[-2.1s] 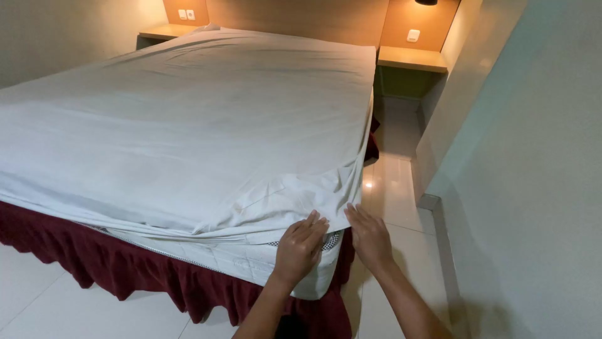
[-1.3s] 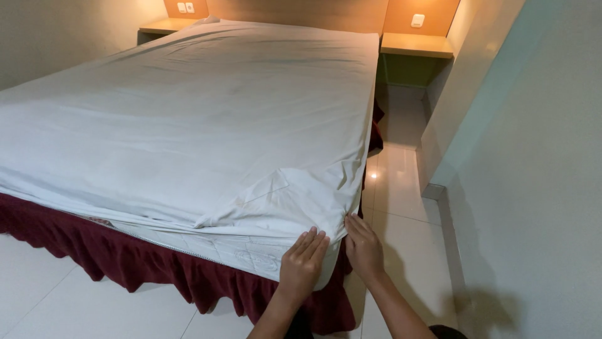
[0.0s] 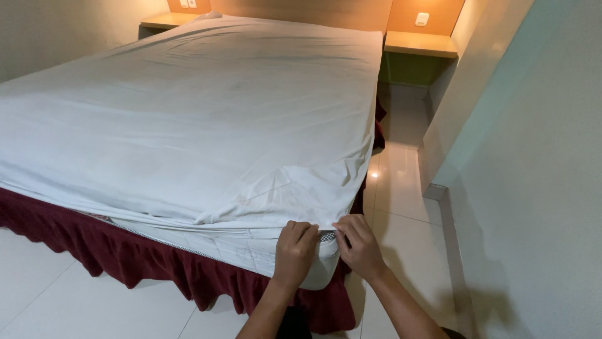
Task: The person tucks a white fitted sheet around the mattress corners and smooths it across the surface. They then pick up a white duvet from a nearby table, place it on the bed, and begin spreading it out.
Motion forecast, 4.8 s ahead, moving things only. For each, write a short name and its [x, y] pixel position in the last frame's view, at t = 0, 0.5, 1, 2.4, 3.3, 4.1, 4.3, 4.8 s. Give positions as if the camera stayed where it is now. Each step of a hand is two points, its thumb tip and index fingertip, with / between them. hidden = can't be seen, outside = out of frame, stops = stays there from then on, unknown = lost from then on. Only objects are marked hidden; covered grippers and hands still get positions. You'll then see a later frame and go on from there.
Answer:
white fitted sheet: [220, 113] [219, 112] [219, 109] [226, 100] [227, 117] [240, 133] [239, 138] [236, 133]
left hand: [317, 235]/[316, 227] [321, 259]/[323, 244] [322, 261]/[325, 247] [321, 251]/[320, 242] [334, 258]/[333, 245] [337, 292]/[338, 280] [336, 293]/[336, 282] [333, 294]/[333, 287]
right hand: [336, 231]/[335, 225] [342, 246]/[340, 239] [343, 251]/[340, 240] [337, 244]/[334, 233] [350, 246]/[349, 240] [354, 272]/[352, 268] [354, 274]/[352, 269] [349, 280]/[348, 273]

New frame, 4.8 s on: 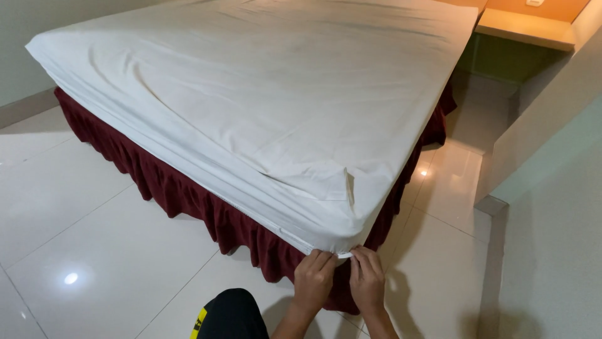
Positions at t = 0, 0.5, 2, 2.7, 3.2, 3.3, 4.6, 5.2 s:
white fitted sheet: [275, 83] [281, 80] [278, 99] [286, 98] [282, 96] [282, 98] [286, 95] [288, 97]
left hand: [333, 263]/[334, 256] [335, 264]/[337, 257] [332, 276]/[334, 270] [338, 291]/[336, 265] [334, 288]/[325, 260] [333, 285]/[324, 259] [328, 280]/[321, 250] [331, 272]/[311, 248]
right hand: [354, 257]/[355, 250] [353, 258]/[352, 254] [351, 272]/[350, 267] [346, 277]/[352, 257] [345, 279]/[352, 261] [346, 281]/[350, 261] [338, 294]/[345, 262] [363, 271]/[370, 257]

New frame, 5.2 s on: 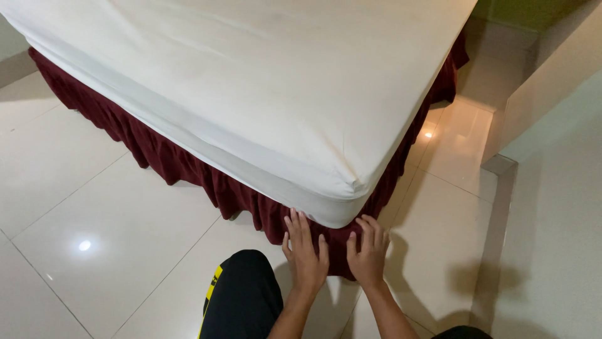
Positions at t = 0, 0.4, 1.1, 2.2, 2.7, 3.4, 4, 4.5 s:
white fitted sheet: [265, 55] [259, 56] [264, 45] [267, 51] [262, 48] [263, 44] [272, 50] [277, 49]
left hand: [320, 236]/[299, 213] [330, 201]/[319, 168] [335, 196]/[332, 177] [339, 193]/[344, 182] [337, 196]/[345, 186] [331, 195]/[341, 182] [330, 197]/[337, 185] [329, 197]/[337, 185]
right hand: [353, 233]/[359, 219] [349, 218]/[365, 195] [353, 211]/[358, 194] [346, 196]/[343, 173] [350, 191]/[347, 186] [350, 191]/[347, 180] [346, 193]/[346, 190] [345, 195]/[344, 192]

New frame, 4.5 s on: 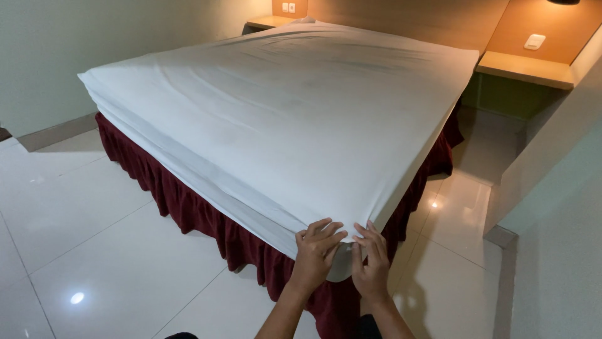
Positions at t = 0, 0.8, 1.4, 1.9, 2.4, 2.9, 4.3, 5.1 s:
white fitted sheet: [299, 111] [302, 110] [289, 106] [278, 100] [247, 86] [257, 57] [287, 84] [287, 84]
left hand: [339, 243]/[347, 232] [340, 246]/[346, 235] [340, 252]/[339, 224] [329, 243]/[336, 234] [299, 199]/[300, 186] [304, 207]/[304, 186] outside outside
right hand: [355, 243]/[354, 239] [353, 245]/[353, 240] [354, 247]/[355, 244] [349, 242]/[349, 239] [331, 219]/[332, 213] [323, 212]/[332, 195] outside outside

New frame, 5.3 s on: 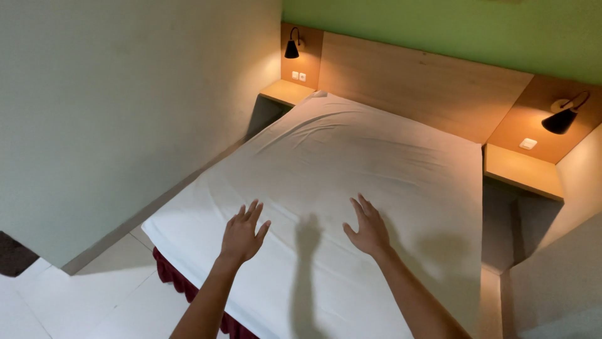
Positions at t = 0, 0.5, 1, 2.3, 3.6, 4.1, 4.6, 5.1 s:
left hand: [268, 223]/[259, 204] [216, 198]/[220, 185] [207, 154]/[203, 144] [197, 111]/[200, 101] [209, 103]/[213, 94] [220, 100]/[224, 92] [241, 94]/[244, 88] [261, 101]/[265, 96]
right hand: [345, 225]/[353, 198] [291, 201]/[300, 178] [262, 160]/[268, 141] [230, 125]/[245, 114] [234, 122]/[249, 115] [241, 121]/[255, 114] [259, 116]/[271, 110] [277, 115]/[288, 110]

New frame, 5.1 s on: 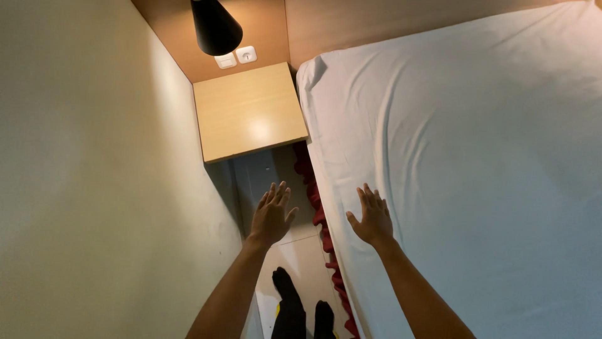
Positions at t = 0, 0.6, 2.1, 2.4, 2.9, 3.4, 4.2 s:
white fitted sheet: [466, 165] [466, 165] [370, 113] [371, 113] [367, 112] [373, 111] [380, 111]
left hand: [296, 209]/[287, 186] [287, 145]/[283, 129] [315, 139]/[314, 115] [314, 128]/[314, 116] [306, 135]/[308, 121] [298, 137]/[302, 126] [301, 134]/[305, 123]
right hand: [349, 213]/[360, 187] [321, 154]/[333, 135] [314, 133]/[328, 109] [312, 134]/[326, 111] [298, 133]/[305, 114] [302, 143]/[306, 132] [305, 140]/[306, 127]

